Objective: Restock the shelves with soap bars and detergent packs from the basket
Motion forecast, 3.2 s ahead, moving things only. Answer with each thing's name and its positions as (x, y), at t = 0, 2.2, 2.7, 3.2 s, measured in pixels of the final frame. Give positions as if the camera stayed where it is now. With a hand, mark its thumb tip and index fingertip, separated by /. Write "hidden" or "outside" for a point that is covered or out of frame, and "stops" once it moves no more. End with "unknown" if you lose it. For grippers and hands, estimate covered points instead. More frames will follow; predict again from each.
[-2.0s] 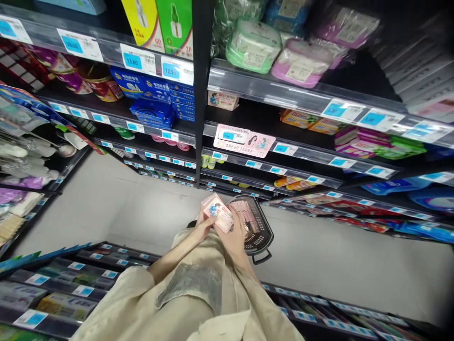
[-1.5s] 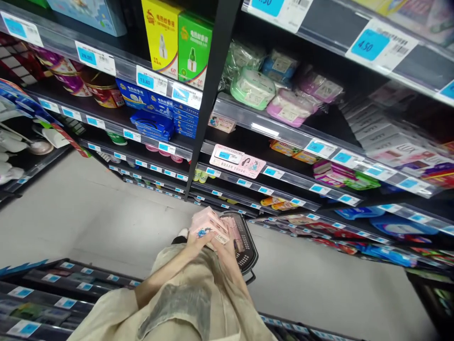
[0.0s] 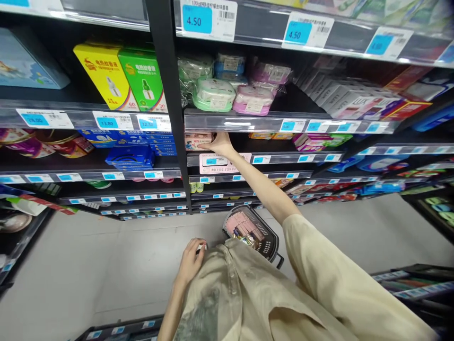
left hand: (205, 245)/(207, 246) (235, 276)/(226, 272) (237, 245)/(237, 247) (231, 230)/(228, 223)
right hand: (198, 147)/(208, 130) (254, 263)/(259, 256) (243, 241)/(243, 239) (228, 236)/(232, 233)

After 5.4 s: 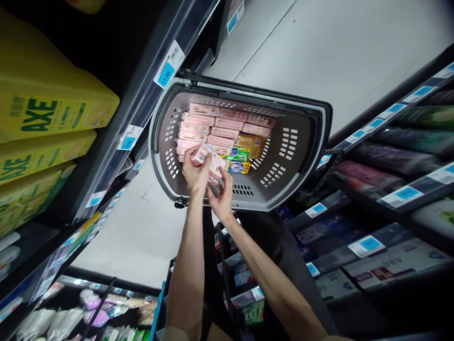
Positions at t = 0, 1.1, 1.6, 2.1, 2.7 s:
bundle of pink soap boxes: (209, 163) (166, 271) hidden hidden hidden
left hand: (211, 154)/(199, 147) (137, 271)/(160, 235) unknown

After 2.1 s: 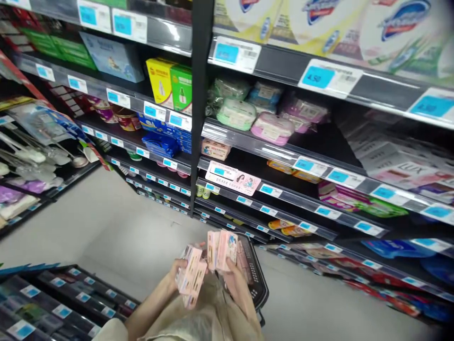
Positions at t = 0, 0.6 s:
bundle of pink soap boxes: (192, 275) (172, 261)
stack of pink soap boxes: (222, 250) (260, 173)
left hand: (188, 264)/(204, 249) (169, 250)/(183, 234)
right hand: (226, 259)/(223, 244) (253, 185)/(262, 172)

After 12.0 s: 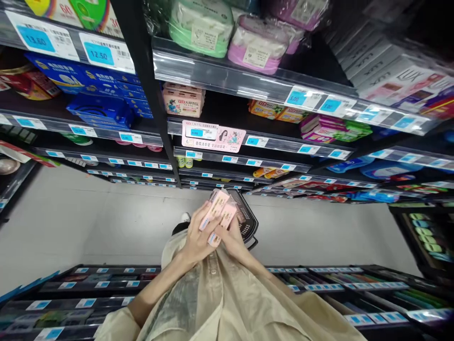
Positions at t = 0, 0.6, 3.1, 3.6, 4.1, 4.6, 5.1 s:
bundle of pink soap boxes: (219, 216) (217, 233) hidden hidden hidden hidden hidden
left hand: (217, 231)/(222, 219) (219, 250)/(212, 230) unknown
right hand: (213, 226)/(219, 206) (227, 258)/(208, 222) (318, 211)/(314, 201) (339, 254)/(330, 246) (271, 239)/(269, 233) (246, 226)/(248, 219) (239, 220)/(241, 215)

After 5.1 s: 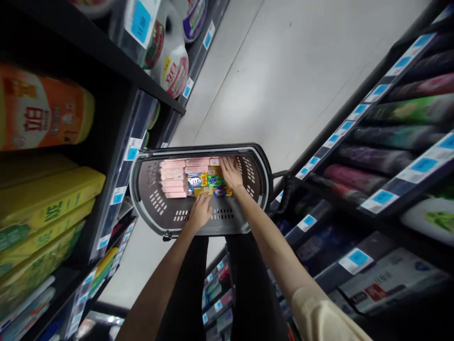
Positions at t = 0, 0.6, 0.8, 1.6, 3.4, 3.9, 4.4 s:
stack of pink soap boxes: (197, 166) (198, 166) (197, 167) (194, 207) outside outside hidden
stack of pink soap boxes: (219, 162) (218, 164) (219, 164) (227, 204) hidden hidden hidden
left hand: (208, 205)/(212, 196) (197, 177)/(201, 161) (197, 175)/(201, 163) (196, 212)/(194, 198) unknown
right hand: (224, 170)/(218, 157) (227, 167)/(220, 162) (223, 164)/(218, 156) (224, 208)/(228, 200) unknown

